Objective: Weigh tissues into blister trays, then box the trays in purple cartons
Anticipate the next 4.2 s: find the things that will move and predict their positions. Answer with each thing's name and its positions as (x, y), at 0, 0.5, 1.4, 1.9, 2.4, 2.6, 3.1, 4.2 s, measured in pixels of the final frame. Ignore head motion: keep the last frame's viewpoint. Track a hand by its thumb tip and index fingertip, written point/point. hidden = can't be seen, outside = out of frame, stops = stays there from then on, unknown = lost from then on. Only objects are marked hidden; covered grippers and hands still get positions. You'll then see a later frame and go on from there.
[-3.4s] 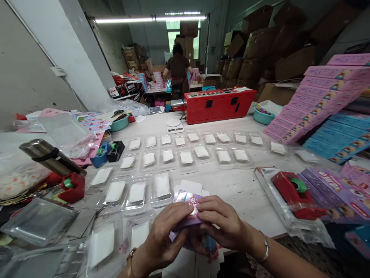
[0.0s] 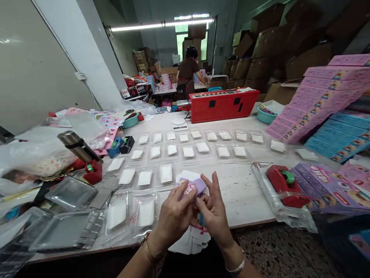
purple carton: (192, 190) (198, 185) (190, 189) (355, 169) (345, 179) stops
purple carton: (197, 222) (197, 222) (197, 222) (197, 222) (192, 208) (191, 202) (179, 187) (186, 191)
left hand: (187, 200)/(196, 187) (181, 199)/(155, 179) (189, 197)/(194, 182) unknown
right hand: (198, 196)/(214, 172) (209, 185)/(226, 155) (198, 192)/(200, 175) outside outside (238, 197)/(238, 191) (198, 206)/(194, 191) (195, 206)/(195, 188)

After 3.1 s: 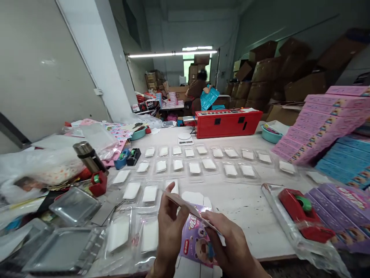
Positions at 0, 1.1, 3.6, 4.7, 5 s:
purple carton: (191, 210) (197, 214) (193, 213) (198, 216) (201, 218)
clear blister tray with tissues: (231, 170) (231, 170) (247, 205) (239, 246) (229, 241)
left hand: (186, 207)/(176, 191) (181, 215)/(178, 196) (205, 232)/(212, 224) (204, 221)/(199, 212) (219, 237)/(220, 224)
right hand: (211, 233)/(208, 216) (208, 233)/(207, 212) (232, 217)/(246, 207) outside/(234, 248) (225, 262)/(224, 230)

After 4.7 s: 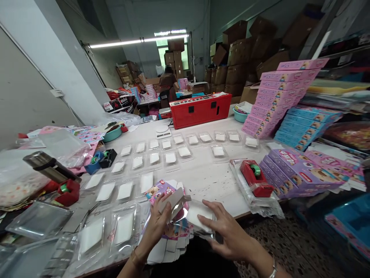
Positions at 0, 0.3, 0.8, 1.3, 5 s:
purple carton: (166, 199) (172, 200) (168, 194) (160, 211) (168, 198)
clear blister tray with tissues: (199, 215) (193, 213) (185, 206) hidden hidden
left hand: (170, 202)/(169, 196) (186, 213)/(189, 201) (180, 210)/(185, 198) (141, 187)/(154, 190) (161, 201)/(164, 195)
right hand: (212, 237)/(196, 218) (193, 231)/(189, 206) (186, 218)/(181, 209) (172, 203)/(168, 189) (271, 189)/(284, 177)

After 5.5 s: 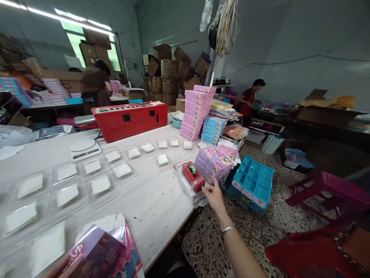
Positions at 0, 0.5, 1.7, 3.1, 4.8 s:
purple carton: (93, 259) (94, 258) (89, 255) (92, 264) (209, 154)
purple carton: (126, 255) (126, 255) (126, 255) (126, 255) (108, 266)
right hand: (202, 185)/(209, 174) (207, 194)/(217, 176) (92, 259)/(125, 206) (82, 268)/(116, 214) unknown

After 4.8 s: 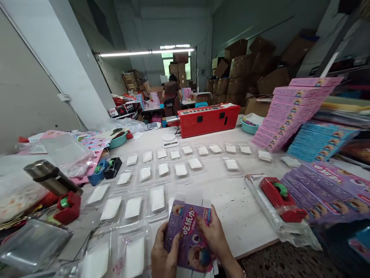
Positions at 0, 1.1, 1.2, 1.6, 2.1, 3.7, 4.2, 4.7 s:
purple carton: (190, 234) (184, 230) (183, 232) (184, 227) (185, 226) hidden (189, 229) (186, 228)
clear blister tray with tissues: (231, 164) (231, 164) (231, 164) (231, 164) (231, 164) (228, 165) (236, 203) (223, 260)
left hand: (175, 230)/(168, 221) (166, 218)/(170, 217) (162, 218)/(163, 211) (172, 215)/(166, 204) (176, 216)/(177, 219) unknown

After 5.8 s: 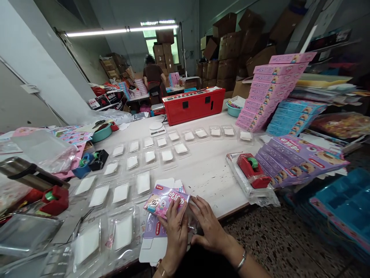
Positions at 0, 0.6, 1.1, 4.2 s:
purple carton: (166, 203) (166, 204) (157, 201) hidden
left hand: (183, 214)/(187, 202) (183, 214)/(186, 202) (150, 191)/(158, 188) unknown
right hand: (188, 240)/(188, 204) (198, 220)/(198, 208) (171, 212)/(162, 201) (265, 176)/(265, 176)

